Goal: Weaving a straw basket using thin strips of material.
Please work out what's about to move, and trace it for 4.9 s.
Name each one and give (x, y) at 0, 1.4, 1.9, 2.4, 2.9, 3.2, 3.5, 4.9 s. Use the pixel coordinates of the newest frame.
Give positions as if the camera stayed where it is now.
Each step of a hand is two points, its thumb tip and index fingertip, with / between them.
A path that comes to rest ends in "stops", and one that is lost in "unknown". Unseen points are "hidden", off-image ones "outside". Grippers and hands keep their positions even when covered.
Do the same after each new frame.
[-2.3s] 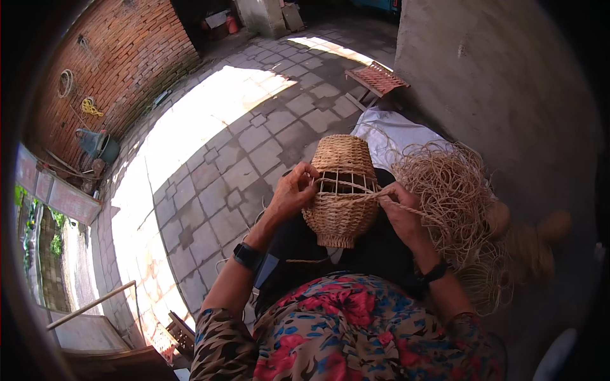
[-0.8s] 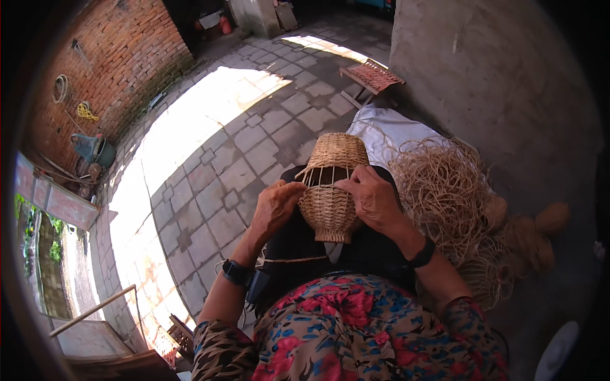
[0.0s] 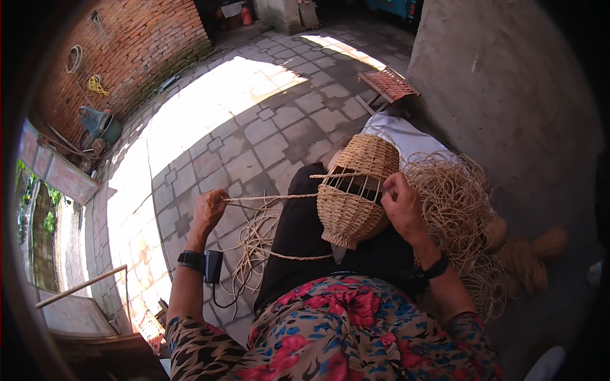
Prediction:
twisted straw weaving strand: (272, 197) (315, 156) (286, 198) (315, 185) (275, 194) (293, 203) (312, 193) (335, 196)
left hand: (226, 201)/(226, 198) (315, 189)/(313, 178) (284, 183)/(288, 188) (334, 186)/(331, 179) (242, 193)/(242, 186) (193, 219)/(189, 228) (303, 187)/(302, 184) (329, 196)/(329, 196)
right hand: (387, 194)/(388, 187) (380, 199)/(382, 195) (388, 207)/(390, 203) (389, 206)/(390, 203) (391, 202)/(391, 199) (393, 203)/(395, 199) (390, 204)/(391, 201) (370, 228)/(368, 199)

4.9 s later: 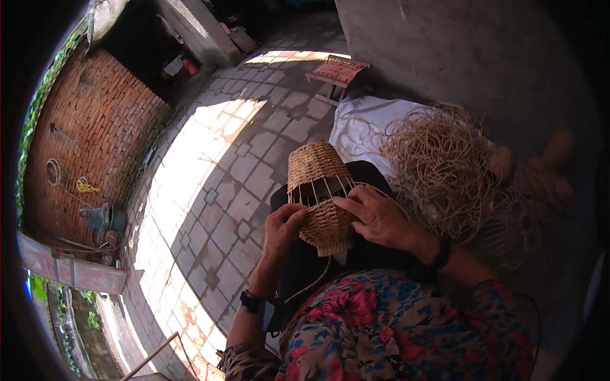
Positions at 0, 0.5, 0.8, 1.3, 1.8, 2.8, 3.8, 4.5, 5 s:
woven straw basket: (320, 197) (323, 200) (332, 189) (337, 188) (340, 183) (322, 203) (317, 208) (312, 208) (316, 202)
twisted straw weaving strand: (310, 209) (316, 210) (325, 233) (332, 247) (323, 249) (284, 203) (283, 225) (281, 220) (297, 205)
left hand: (303, 212)/(306, 211) (306, 210)/(311, 208) (316, 245)/(324, 246) (315, 244)/(322, 238) (302, 217)/(303, 193) (285, 204)/(291, 208) (294, 231)/(298, 236) (282, 231)/(279, 229) (295, 218)/(292, 214)
right hand: (356, 224)/(338, 199) (334, 192)/(347, 174) (354, 181)/(364, 169) (367, 186)/(376, 177) (372, 185)/(381, 179) (341, 199)/(351, 188) (325, 196)/(334, 179) (328, 186)/(318, 183) (330, 175)/(320, 171)

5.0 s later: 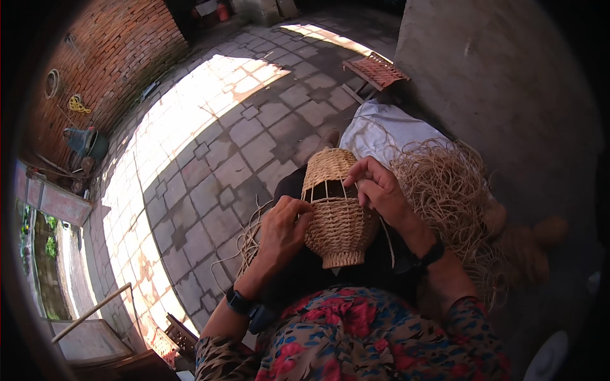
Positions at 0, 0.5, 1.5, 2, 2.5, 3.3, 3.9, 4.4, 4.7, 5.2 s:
twisted straw weaving strand: (315, 202) (307, 197) (318, 145) (350, 181) (362, 166) (343, 185) (342, 187) (346, 186) stops
left hand: (308, 215)/(306, 210) (325, 218)/(326, 210) (344, 201)/(341, 195) (342, 200)/(339, 194) (342, 197)/(334, 192) (336, 188)/(337, 170) (338, 199)/(341, 173) (337, 188)/(337, 183) stops
right hand: (361, 184)/(352, 175) (341, 198)/(333, 184) (360, 187)/(364, 180) (367, 168)/(369, 168) (359, 185)/(366, 177) (354, 197)/(357, 186) (354, 192)/(355, 185) (352, 198)/(356, 189) (353, 194)/(356, 187) (359, 194)/(361, 185)

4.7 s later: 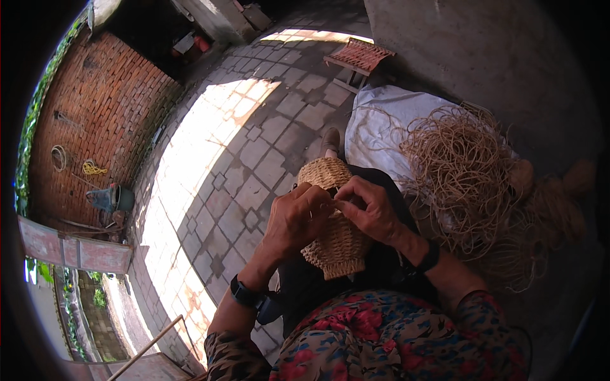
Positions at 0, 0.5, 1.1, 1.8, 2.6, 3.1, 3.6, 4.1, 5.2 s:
twisted straw weaving strand: (334, 203) (333, 198) (335, 193) (337, 206) (334, 193) (328, 200) (335, 182) (336, 188) (331, 172)
left hand: (327, 206)/(321, 202) (324, 207)/(321, 199) (326, 209)/(322, 202) (331, 212)/(330, 211) (325, 208)/(321, 191) (316, 202)/(319, 185) (328, 199)/(322, 195) (331, 199)/(330, 194) (304, 195)/(302, 181)
right hand: (340, 206)/(342, 198) (345, 206)/(345, 196) (351, 196)/(349, 189) (345, 218)/(346, 212) (348, 197)/(351, 190) (338, 199)/(344, 190) (346, 188)/(348, 188) (341, 190)/(339, 184) (352, 198)/(354, 190)

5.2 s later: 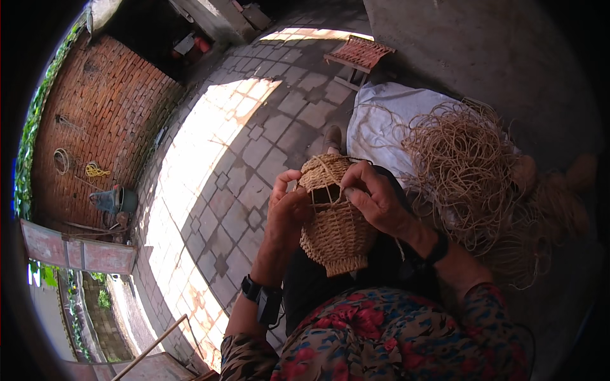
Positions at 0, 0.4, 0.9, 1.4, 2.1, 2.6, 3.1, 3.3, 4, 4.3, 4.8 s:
twisted straw weaving strand: (329, 170) (363, 190) (312, 210) (314, 202) (316, 200) (319, 206) (334, 222) (374, 224) (340, 221) (347, 228) (328, 224)
left hand: (303, 193)/(301, 179) (278, 213)/(279, 205) (290, 219)/(296, 201) (311, 217)/(308, 203) (317, 213)/(309, 201) (319, 213)/(312, 209) (322, 209)/(323, 218) (322, 208)/(320, 216) (317, 209)/(318, 222) (310, 213)/(307, 227) (311, 215)/(310, 225)
right hand: (350, 195)/(352, 187) (459, 135)/(453, 119) (336, 212)/(321, 193) (324, 189)/(313, 181) (332, 203)/(330, 199) (335, 207)/(329, 202) (342, 234)/(347, 226) (429, 247)/(432, 235) (355, 223)/(356, 212) (348, 195)/(349, 187) (332, 226)/(342, 215)

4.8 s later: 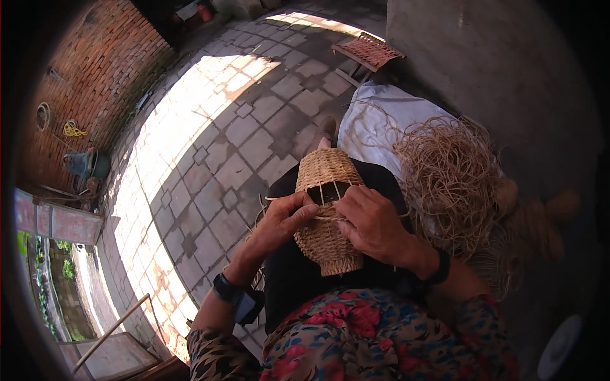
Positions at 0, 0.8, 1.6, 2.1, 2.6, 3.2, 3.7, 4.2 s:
woven straw basket: (330, 211) (331, 208) (335, 210) (329, 212) (291, 180) (335, 233) stops
twisted straw weaving strand: (329, 218) (351, 198) (363, 206) (383, 211) (372, 207) (363, 298) stops
left hand: (314, 206)/(308, 216) (290, 215)/(283, 220) (288, 218)/(286, 215) (313, 198)/(313, 203) (236, 157)/(242, 177) (252, 217)/(244, 189) (313, 255)/(304, 231) (319, 256)/(291, 226)
right hand: (336, 221)/(349, 211) (392, 191)/(392, 190) (386, 215)/(387, 216) (394, 217)/(400, 199) (433, 160)/(435, 151) (375, 211)/(364, 196) (377, 207)/(366, 195) (378, 205)/(367, 195)

